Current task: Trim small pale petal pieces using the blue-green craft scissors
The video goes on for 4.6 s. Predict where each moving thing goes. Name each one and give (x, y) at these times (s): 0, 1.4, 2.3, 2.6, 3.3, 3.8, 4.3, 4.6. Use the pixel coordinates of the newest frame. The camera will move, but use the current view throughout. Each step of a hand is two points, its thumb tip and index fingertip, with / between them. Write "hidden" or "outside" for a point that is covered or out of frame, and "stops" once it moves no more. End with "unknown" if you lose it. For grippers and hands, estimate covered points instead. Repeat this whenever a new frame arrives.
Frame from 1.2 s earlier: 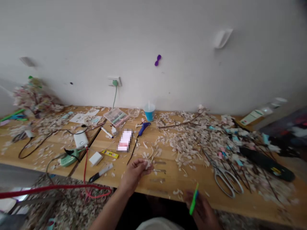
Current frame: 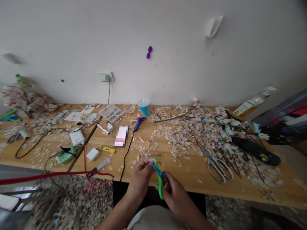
blue-green craft scissors: (160, 174) (162, 175) (165, 176) (169, 176) (166, 179) stops
small pale petal piece: (152, 162) (152, 167) (156, 173) (156, 172) (155, 173) (153, 173) (154, 170) (155, 171)
left hand: (154, 163)/(153, 162) (155, 167)/(156, 172) (160, 172)/(157, 175) (159, 171)/(155, 171) (159, 176)/(156, 168) (156, 177)/(154, 170) (157, 172)/(152, 166) (157, 170)/(152, 166)
right hand: (160, 187)/(160, 181) (166, 185)/(163, 178) (172, 186)/(167, 179) (172, 187)/(171, 175) (172, 190)/(169, 184) (170, 191)/(168, 185) (170, 189)/(168, 185) (170, 192)/(168, 186)

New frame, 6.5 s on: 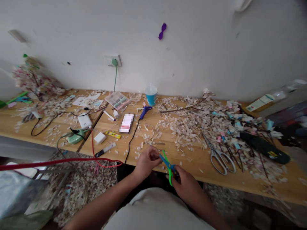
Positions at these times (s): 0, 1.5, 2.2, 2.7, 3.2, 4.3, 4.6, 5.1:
blue-green craft scissors: (169, 165) (170, 170) (171, 171) (177, 170) hidden (184, 187) (182, 185) (173, 180)
small pale petal piece: (160, 155) (160, 157) (160, 159) (151, 170) (144, 178) (141, 154) hidden hidden
left hand: (165, 160)/(157, 155) (161, 162)/(159, 158) (161, 163)/(160, 156) (152, 161)/(154, 161) (143, 177)/(145, 177) (144, 159)/(142, 155) (150, 171)/(156, 160) (181, 150)/(182, 140)
right hand: (172, 175)/(171, 173) (172, 179)/(171, 180) (175, 182)/(174, 181) (180, 180)/(179, 177) unknown

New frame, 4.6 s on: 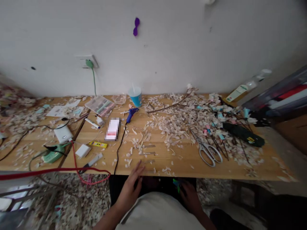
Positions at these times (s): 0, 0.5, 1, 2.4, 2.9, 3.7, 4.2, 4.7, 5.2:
blue-green craft scissors: (177, 184) (167, 181) (173, 180) (174, 179) (175, 189) (175, 165) (175, 164) (176, 165) (177, 169)
small pale petal piece: hidden hidden hidden hidden (169, 130) (170, 152) (168, 149) (168, 153) (171, 156)
left hand: (141, 180)/(146, 167) (171, 151)/(171, 140) (175, 119)/(177, 112) (172, 125)/(173, 124) (170, 128)/(166, 129) (175, 155)/(170, 151) (174, 154)/(169, 151) (173, 154)/(169, 154) (177, 161)/(171, 157)
right hand: (180, 188)/(177, 182) (173, 188)/(169, 175) (176, 186)/(173, 173) (177, 185)/(174, 173) (178, 196)/(174, 184) (176, 176)/(176, 175) (175, 174)/(174, 174) (176, 174)/(175, 177) (176, 182)/(179, 182)

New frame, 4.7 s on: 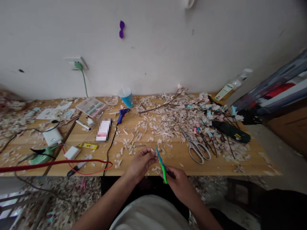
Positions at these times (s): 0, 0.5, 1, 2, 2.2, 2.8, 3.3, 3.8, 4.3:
blue-green craft scissors: (162, 164) (162, 168) (161, 169) (160, 170) (159, 170) (158, 174) (158, 172) (157, 169) (159, 167)
small pale petal piece: (153, 152) (156, 155) (154, 156) (153, 157) (152, 157) (150, 160) (152, 160) (152, 160) (153, 164)
left hand: (156, 153)/(154, 153) (161, 160)/(156, 156) (159, 162)/(154, 155) (159, 162)/(151, 157) (158, 162)/(150, 156) (153, 160)/(151, 159) (155, 163)/(153, 160) (155, 161)/(152, 160) (154, 160)/(154, 161)
right hand: (161, 172)/(160, 176) (161, 180)/(164, 181) (160, 180)/(162, 179) (159, 180)/(158, 178) (159, 181)/(158, 179) (156, 185)/(158, 184) (156, 183)/(157, 182) (157, 180)/(156, 179) (161, 179)/(159, 174)

